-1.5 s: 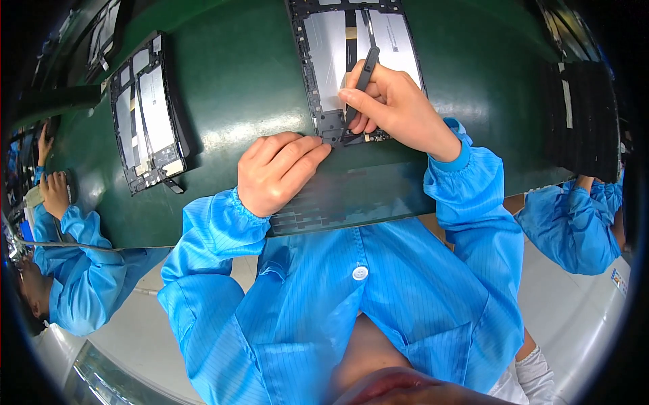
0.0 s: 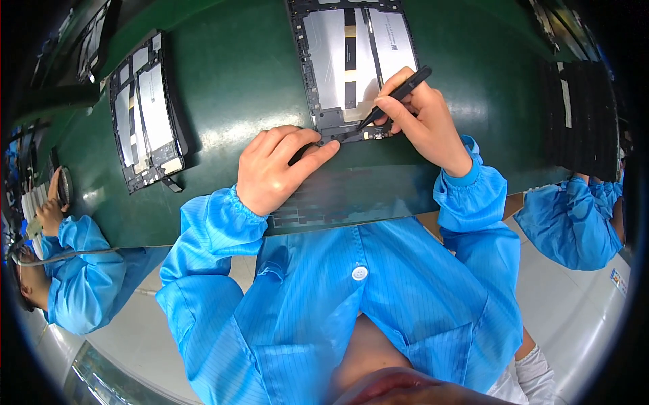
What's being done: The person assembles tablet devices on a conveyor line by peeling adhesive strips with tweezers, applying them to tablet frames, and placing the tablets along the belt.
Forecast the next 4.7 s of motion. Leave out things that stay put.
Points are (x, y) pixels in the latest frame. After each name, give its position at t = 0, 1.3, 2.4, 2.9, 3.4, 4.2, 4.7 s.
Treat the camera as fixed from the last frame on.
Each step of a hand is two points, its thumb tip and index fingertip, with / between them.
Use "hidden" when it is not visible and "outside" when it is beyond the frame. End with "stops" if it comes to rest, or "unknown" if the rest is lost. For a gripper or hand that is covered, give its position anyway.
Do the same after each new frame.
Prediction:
black tweezers: (393, 97) (393, 91) (409, 66) (416, 63) (445, 65) (452, 111) (472, 100)
open tablet assembly: (355, 59) (354, 60) outside outside outside stops
open tablet assembly: hidden hidden outside outside outside (370, 76) (369, 64)
left hand: (309, 162)/(333, 143) (316, 159)/(348, 139) (134, 48)/(137, 31) outside outside (326, 166)/(314, 109) (331, 161)/(331, 122)
right hand: (378, 100)/(381, 97) (374, 92)/(379, 94) (420, 56)/(411, 57) (412, 55)/(394, 49) (434, 49)/(420, 35) (437, 109)/(437, 81) (439, 94)/(446, 72)

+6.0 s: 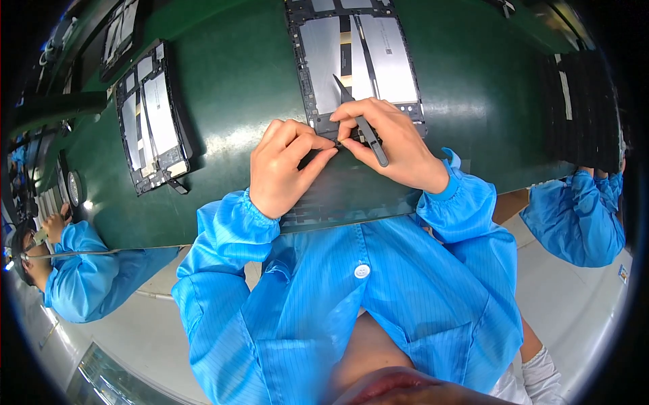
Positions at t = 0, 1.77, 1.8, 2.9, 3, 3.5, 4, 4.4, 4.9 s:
black tweezers: (362, 124) (404, 142) (404, 142) (409, 143) (407, 151) (385, 158) (404, 166) (398, 158) (384, 154)
left hand: (326, 152)/(325, 144) (316, 161)/(334, 143) (315, 163)/(334, 143) (310, 167)/(333, 144) (308, 171)/(332, 147) (309, 170)/(330, 147) (333, 212)/(350, 193) stops
right hand: (346, 140)/(337, 118) (379, 148)/(368, 131) (382, 146)/(370, 130) (388, 139)/(377, 128) (381, 145)/(368, 133) (365, 160)/(353, 145) (394, 166)/(377, 164) (381, 166)/(387, 155) (365, 163)/(374, 151)

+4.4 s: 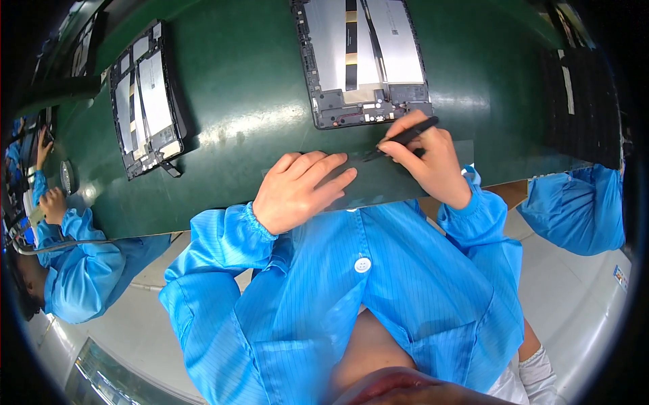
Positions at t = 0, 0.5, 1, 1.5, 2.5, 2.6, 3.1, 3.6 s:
black tweezers: (402, 138) (387, 134) (392, 133) (367, 73) (361, 73) (365, 71) (398, 78) (398, 79)
thin black adhesive strip: hidden hidden (349, 165) (350, 122) (350, 118) stops
left hand: (331, 194)/(351, 174) (330, 195)/(348, 176) (332, 194)/(351, 174) (313, 148)/(326, 134) (307, 152)/(328, 128) (306, 154)/(332, 127) (307, 147)/(333, 124) (310, 150)/(340, 121)
right hand: (384, 146)/(390, 135) (367, 142)/(376, 130) (374, 134)/(379, 128) (349, 73)/(354, 75) (342, 74)/(349, 76) (350, 69)/(355, 72) (381, 82)/(384, 80) (380, 80)/(384, 82)

